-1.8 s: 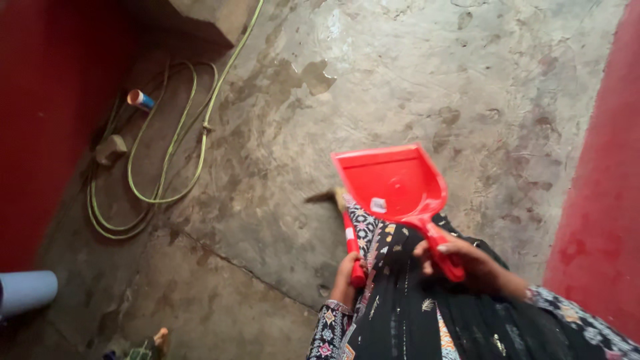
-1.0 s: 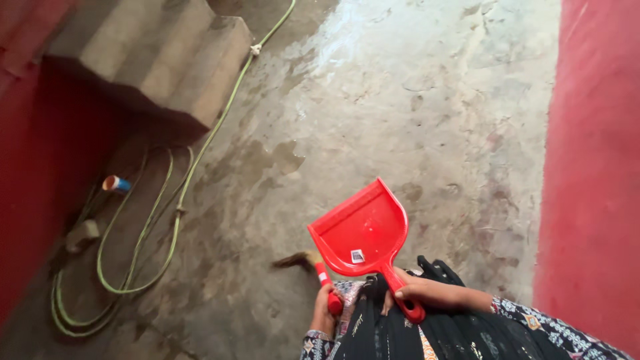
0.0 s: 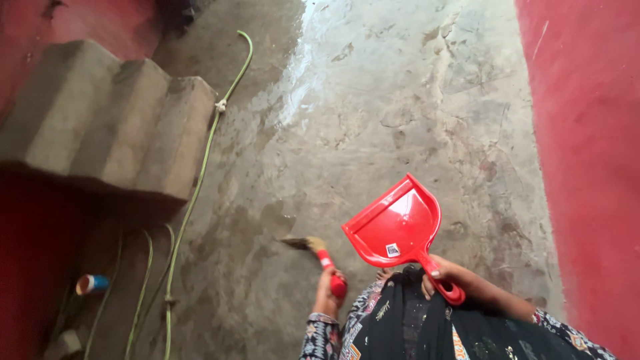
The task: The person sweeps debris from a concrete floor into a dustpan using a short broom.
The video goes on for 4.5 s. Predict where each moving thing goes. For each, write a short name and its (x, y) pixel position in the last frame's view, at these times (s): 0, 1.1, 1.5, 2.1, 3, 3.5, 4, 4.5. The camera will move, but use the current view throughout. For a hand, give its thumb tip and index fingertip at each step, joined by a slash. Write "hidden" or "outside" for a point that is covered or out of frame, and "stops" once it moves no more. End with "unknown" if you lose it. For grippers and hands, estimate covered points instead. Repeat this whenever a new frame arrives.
red plastic dustpan: (397, 228) (404, 125) (414, 95) (382, 36) outside outside outside outside
short straw broom with red handle: (324, 260) (342, 182) (383, 107) (324, 81) (349, 22) (369, 20) outside outside
left hand: (336, 261)/(336, 265) (364, 193)/(363, 198) (390, 156)/(391, 160) (347, 96)/(349, 99) (369, 43)/(371, 46) (382, 28)/(383, 31) outside (362, 3)/(362, 5)
right hand: (435, 273)/(412, 262) (442, 145)/(423, 151) (449, 113)/(431, 120) (409, 53)/(396, 61) outside outside outside outside

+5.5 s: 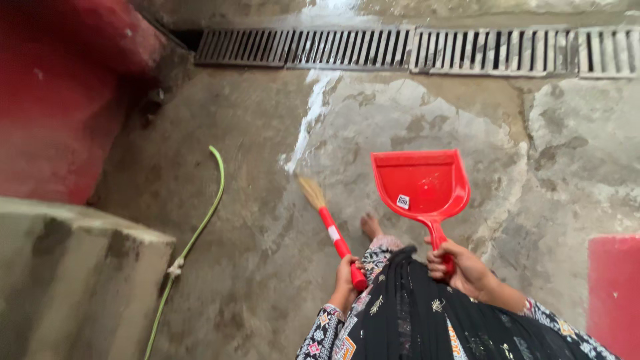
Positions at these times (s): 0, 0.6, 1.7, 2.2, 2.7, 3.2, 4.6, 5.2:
red plastic dustpan: (422, 189) (395, 133) (415, 36) (448, 16) (462, 29) (456, 74) (444, 307) (450, 340)
short straw broom with red handle: (331, 227) (336, 152) (353, 80) (382, 62) (424, 20) (414, 77) (483, 271) (561, 345)
left hand: (357, 254)/(355, 257) (341, 187)/(341, 189) (355, 118)/(355, 122) (373, 76)/(370, 78) (392, 48)/(389, 49) (396, 77)/(396, 80) (476, 229)/(471, 229) (521, 303)/(517, 295)
right hand: (436, 252)/(426, 242) (407, 158)/(399, 167) (425, 63)/(418, 74) (446, 43)/(435, 52) (440, 52)/(427, 56) (424, 91)/(413, 91) (416, 272)/(417, 259) (433, 306)/(439, 294)

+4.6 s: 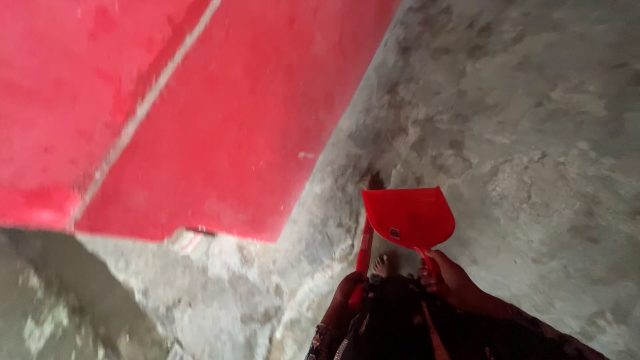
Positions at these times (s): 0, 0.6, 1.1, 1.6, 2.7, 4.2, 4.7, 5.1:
red plastic dustpan: (410, 219) (411, 193) (438, 145) (504, 111) (553, 38) outside outside outside
short straw broom with red handle: (366, 240) (336, 184) (383, 155) (418, 102) (467, 21) outside outside outside
left hand: (360, 277)/(363, 278) (349, 213)/(349, 219) (377, 177)/(377, 181) (420, 130)/(417, 135) (474, 48)/(470, 51) outside outside outside
right hand: (429, 253)/(424, 264) (419, 220)/(410, 229) (445, 171)/(437, 178) (508, 140)/(500, 146) (553, 68)/(545, 71) outside outside outside

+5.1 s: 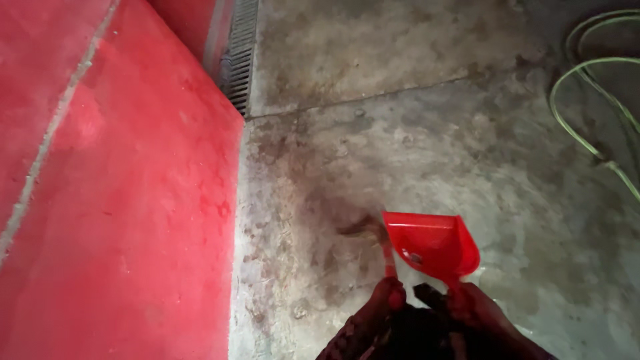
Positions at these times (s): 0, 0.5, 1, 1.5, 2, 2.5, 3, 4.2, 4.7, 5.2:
red plastic dustpan: (433, 248) (404, 186) (405, 166) (402, 109) (365, 72) (365, 51) (381, 10) outside outside outside
short straw broom with red handle: (387, 254) (372, 161) (317, 195) (341, 158) (325, 85) (324, 93) (347, 24) outside outside outside
left hand: (405, 274)/(403, 278) (386, 222)/(386, 230) (352, 201)/(352, 205) (359, 157)/(363, 160) (339, 110)/(338, 114) (343, 86)/(345, 89) (357, 44)/(361, 47) (357, 8)/(357, 9) outside outside
right hand: (456, 286)/(451, 296) (429, 214)/(426, 220) (437, 184)/(434, 191) (423, 126)/(420, 133) (382, 89)/(380, 97) (384, 61)/(380, 65) (398, 25)/(395, 29) outside outside outside

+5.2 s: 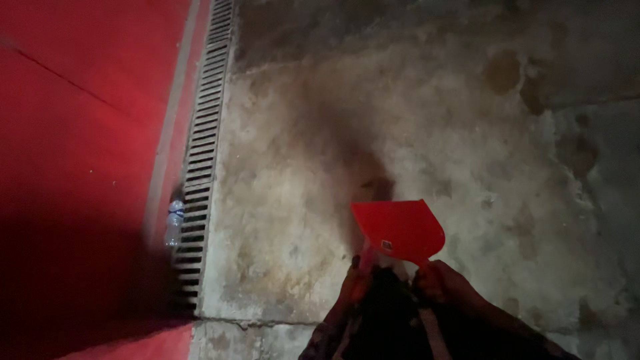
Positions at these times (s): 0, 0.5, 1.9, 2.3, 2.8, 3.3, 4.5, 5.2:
red plastic dustpan: (401, 232) (423, 157) (404, 63) (407, 36) (368, 18) (331, 11) (317, 83) (340, 144)
short straw broom with red handle: (366, 255) (318, 170) (327, 67) (356, 49) (338, 29) (275, 76) (284, 70) (300, 148)
left hand: (364, 255)/(364, 263) (337, 178)/(338, 180) (352, 81)/(353, 85) (360, 57)/(360, 59) (338, 41)/(338, 44) (298, 65)/(302, 64) (331, 67)/(329, 66) (339, 114)/(337, 112)
right hand: (426, 265)/(421, 273) (440, 185)/(432, 192) (420, 82)/(416, 87) (423, 54)/(418, 61) (390, 28)/(388, 35) (357, 9)/(357, 16) (319, 53)/(332, 64) (332, 110)/(342, 110)

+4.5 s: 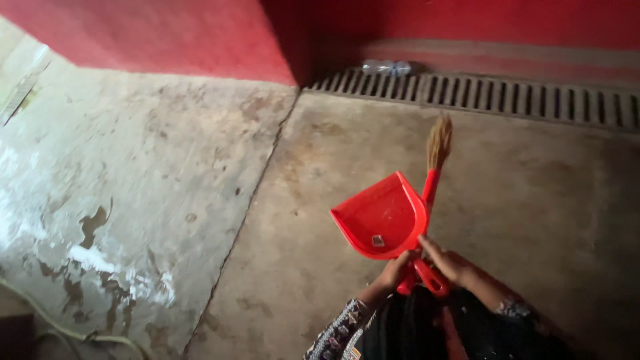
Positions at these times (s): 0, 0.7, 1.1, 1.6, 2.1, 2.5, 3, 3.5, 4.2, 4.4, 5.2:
red plastic dustpan: (385, 220) (310, 221) (289, 190) (291, 159) (171, 181) (209, 142) (174, 140) (198, 119) (137, 113) (131, 110) (95, 97)
short straw broom with red handle: (431, 187) (325, 180) (331, 160) (345, 138) (261, 142) (266, 107) (227, 112) (210, 83) (170, 97) (155, 85) (124, 92)
left hand: (412, 248)/(424, 250) (341, 232)/(354, 233) (315, 192)/(332, 184) (311, 169)/(333, 171) (184, 183)/(212, 179) (220, 143)/(235, 141) (189, 125)/(195, 128) (205, 122)/(206, 124) (143, 113)/(144, 114) (137, 113)/(138, 114) (101, 100)/(102, 100)
right hand: (427, 238)/(416, 251) (355, 228)/(357, 240) (338, 175)/(338, 188) (356, 149)/(358, 151) (293, 146)/(291, 145) (283, 124)/(285, 122) (244, 116)/(245, 118) (229, 98)/(229, 96) (181, 100)/(186, 104) (170, 92)/(173, 93) (140, 91)/(143, 94)

